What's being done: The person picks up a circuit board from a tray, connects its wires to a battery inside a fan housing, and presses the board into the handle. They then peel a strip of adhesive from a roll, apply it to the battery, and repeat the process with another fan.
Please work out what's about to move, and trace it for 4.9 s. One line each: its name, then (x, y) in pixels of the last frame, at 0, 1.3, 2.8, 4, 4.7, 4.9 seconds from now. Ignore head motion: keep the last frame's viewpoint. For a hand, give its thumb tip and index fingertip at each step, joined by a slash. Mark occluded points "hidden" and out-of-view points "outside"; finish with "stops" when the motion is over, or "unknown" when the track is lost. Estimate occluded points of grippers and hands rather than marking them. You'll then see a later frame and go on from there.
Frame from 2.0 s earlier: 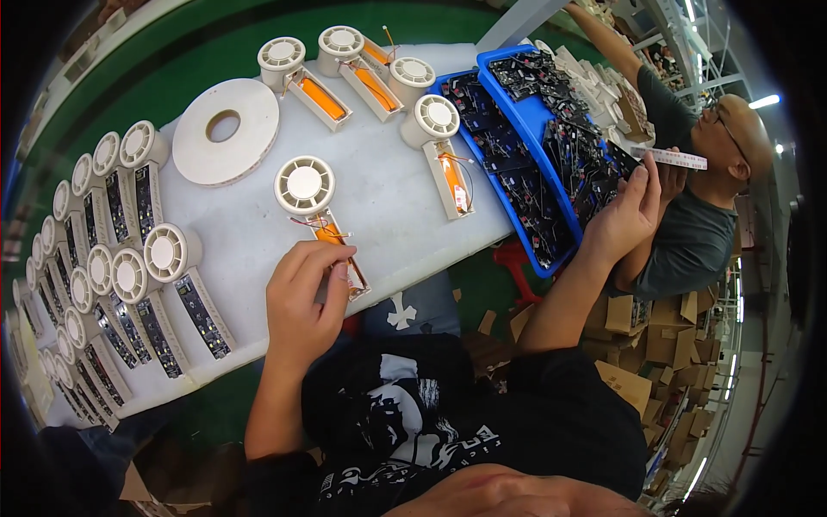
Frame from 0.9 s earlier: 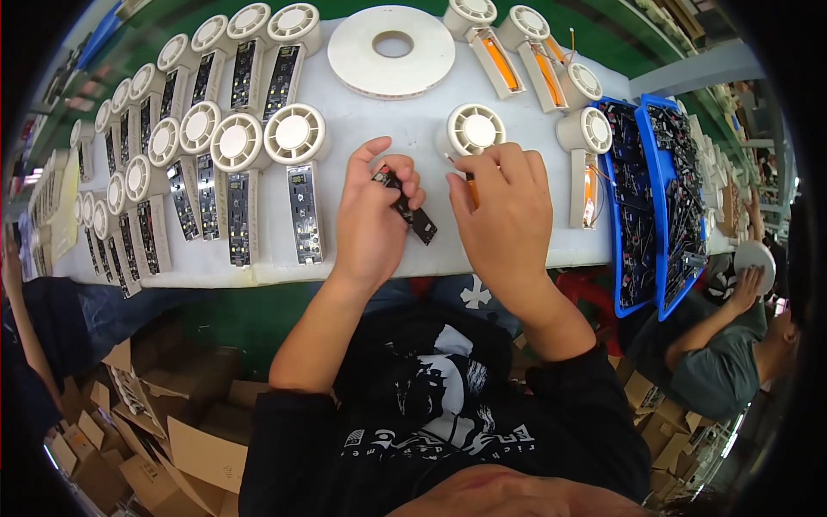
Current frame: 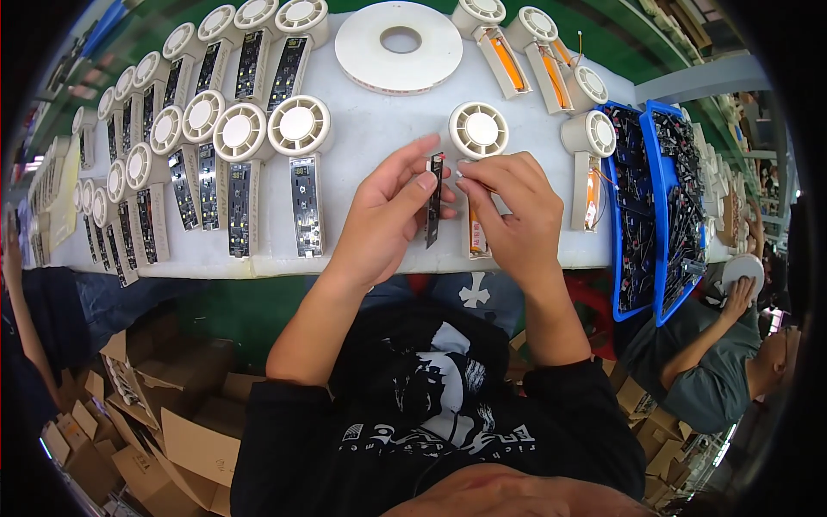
black circuit board: (434, 199) (444, 236) (507, 225) (427, 206) (433, 194) (433, 195)
left hand: (426, 174)/(442, 145) (462, 217)/(471, 196) (508, 240)/(514, 214) (430, 180)/(448, 176) (440, 189)/(454, 171) (442, 191)/(452, 170)
right hand: (469, 182)/(470, 166) (483, 203)/(472, 177) (464, 81)/(489, 100) (488, 184)/(488, 162) (472, 186)/(472, 172) (471, 191)/(475, 178)

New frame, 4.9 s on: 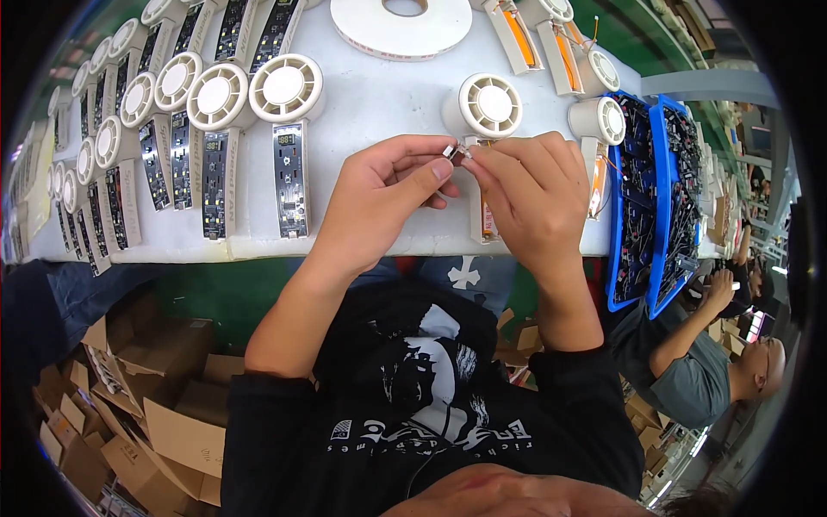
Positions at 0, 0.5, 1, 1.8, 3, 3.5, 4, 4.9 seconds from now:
black circuit board: (433, 171) (436, 173) (432, 186) (429, 188) (421, 192) hidden hidden (553, 182)
right hand: (476, 169)/(482, 156) (476, 166)/(482, 154) (476, 163)/(481, 150) (477, 168)/(470, 146) (531, 179)/(536, 170) (517, 185)/(533, 178) (513, 204)/(530, 169) (545, 194)/(553, 160)

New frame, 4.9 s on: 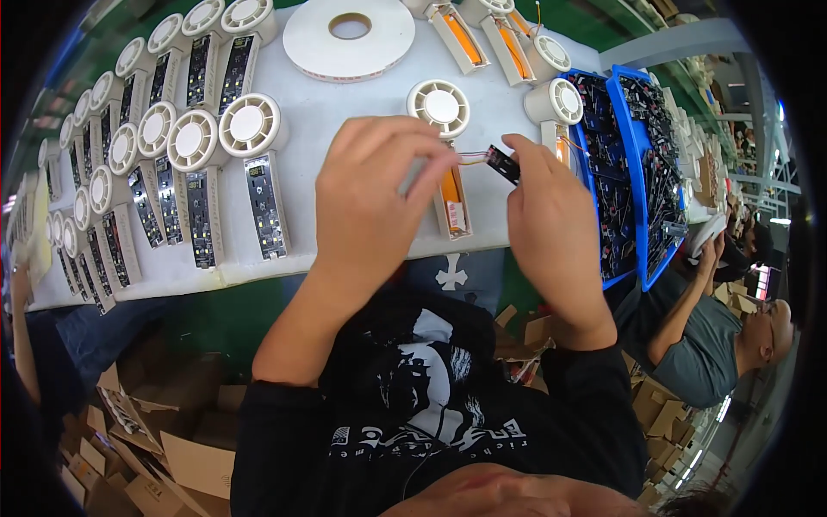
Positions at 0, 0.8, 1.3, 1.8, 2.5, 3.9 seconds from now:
white handheld fan housing: (445, 145) (437, 149) (445, 146) (443, 147) (440, 148) outside
black circuit board: (512, 171) (473, 176) (473, 203) (476, 191) (451, 196) (374, 23)
left hand: (438, 159)/(440, 133) (434, 148)/(462, 99) (437, 146)/(464, 90) (434, 148)/(453, 84) (435, 170)/(414, 77) (528, 213)/(553, 219)
right hand: (506, 184)/(507, 150) (456, 183)/(474, 156) (459, 224)/(479, 190) (458, 204)/(479, 171) (447, 228)/(459, 166) (344, 53)/(377, 13)

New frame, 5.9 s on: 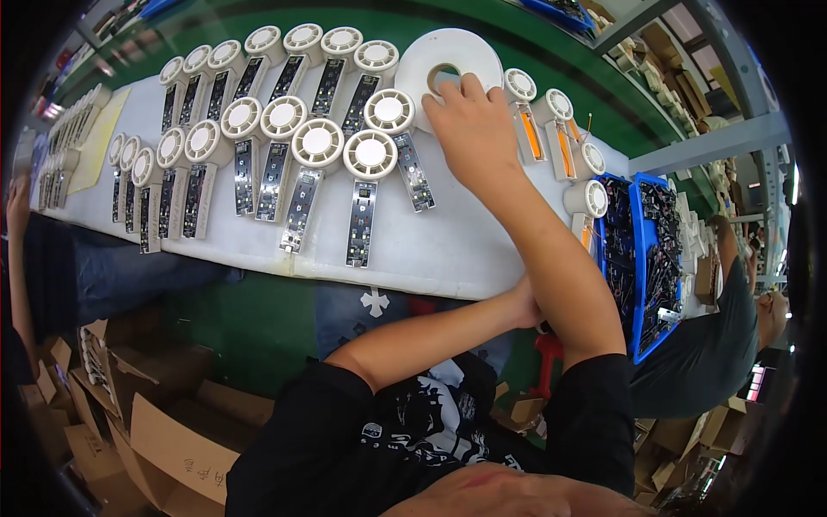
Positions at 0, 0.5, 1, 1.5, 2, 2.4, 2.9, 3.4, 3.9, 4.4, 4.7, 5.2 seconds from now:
white adhesive tape roll: (448, 80) (448, 82) (449, 107) stops
white handheld fan housing: (584, 217) (584, 217) (584, 217) (584, 217) (515, 228) (523, 228) stops
black circuit board: hidden hidden hidden hidden hidden (653, 272) (590, 264) (469, 266) (467, 250) (480, 252) stops
left hand: (562, 250)/(580, 265) (566, 259)/(580, 266) (558, 260)/(569, 265) (558, 331)/(561, 354) (503, 394)/(502, 392) (482, 278)/(474, 278) (497, 266)/(501, 239) (487, 266)/(504, 256) (471, 233)/(497, 222) (489, 240)/(497, 229) (490, 248)/(494, 230) (484, 262)/(492, 242)
right hand: (457, 129)/(439, 105) (449, 133)/(437, 116) (448, 151)/(444, 115) (590, 172)/(613, 159) (506, 217)/(535, 184) (655, 272)/(661, 281) (588, 298)/(595, 296) (524, 249)/(529, 226) (516, 251)/(519, 239) (508, 244)/(514, 233) stops

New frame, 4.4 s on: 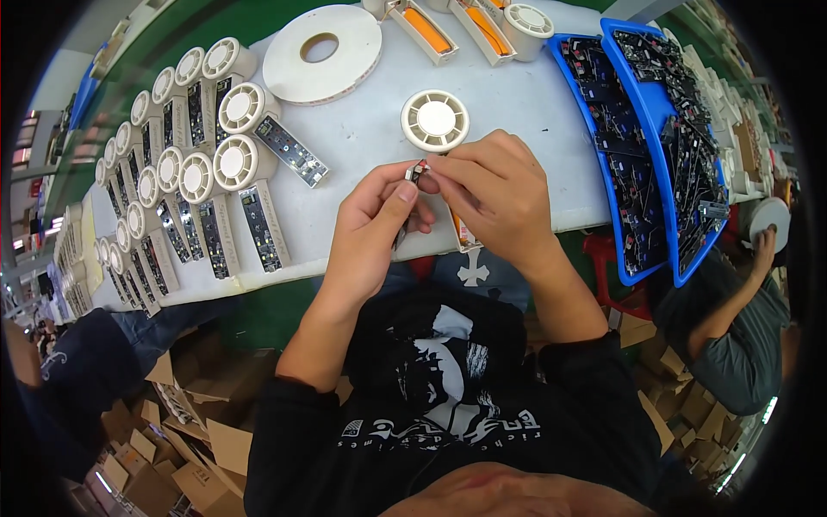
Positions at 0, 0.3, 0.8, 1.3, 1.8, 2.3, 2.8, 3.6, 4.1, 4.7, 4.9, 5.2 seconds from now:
black circuit board: (407, 200) (406, 199) (410, 196) (422, 202) (407, 201) (417, 180) (414, 209) (499, 217) (517, 193) (490, 210) (483, 215) (497, 192)
left hand: (408, 183)/(425, 162) (416, 192)/(423, 164) (419, 209)/(427, 179) (431, 211)/(427, 173) (401, 180)/(422, 166) (412, 181)/(416, 153) (417, 193)/(430, 176) (464, 231)/(476, 158) (448, 158)/(472, 122) (447, 159)/(469, 122) (447, 154)/(465, 114) (445, 155)/(459, 93)
right hand: (442, 176)/(437, 163) (445, 174)/(437, 160) (447, 181)/(429, 166) (442, 171)/(425, 152) (436, 169)/(424, 154) (439, 174)/(431, 153) (434, 185)/(422, 164) (496, 221)/(487, 182) (495, 209)/(489, 169) (465, 214)/(490, 188) (463, 227)/(485, 194) (481, 213)/(498, 185)

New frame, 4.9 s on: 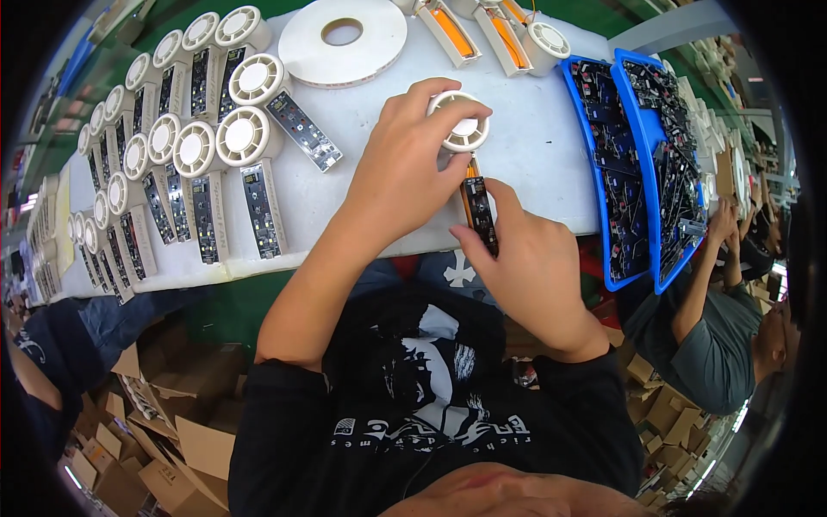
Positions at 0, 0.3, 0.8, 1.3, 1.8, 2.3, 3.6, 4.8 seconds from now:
white handheld fan housing: (464, 155) (465, 157) (461, 154) (461, 157) (463, 152) (551, 112) (78, 182) (78, 182)
black circuit board: (481, 217) (498, 196) (479, 198) (471, 199) (474, 199) hidden (84, 192) (84, 192)
white handheld fan housing: hidden hidden hidden hidden hidden outside hidden (379, 143)
left hand: (459, 155)/(482, 118) (455, 155)/(479, 98) (447, 174)/(435, 89) (453, 182)/(437, 88) (459, 169)/(443, 90) (488, 170)/(476, 169) (497, 190)/(488, 184) (479, 249)/(493, 238)
right hand: (467, 226)/(491, 197) (488, 214)/(505, 189) (465, 207)/(481, 183) (474, 241)/(480, 190) (462, 233)/(473, 178) (573, 137)/(562, 124) (136, 36)/(145, 15) (476, 113)/(411, 109)

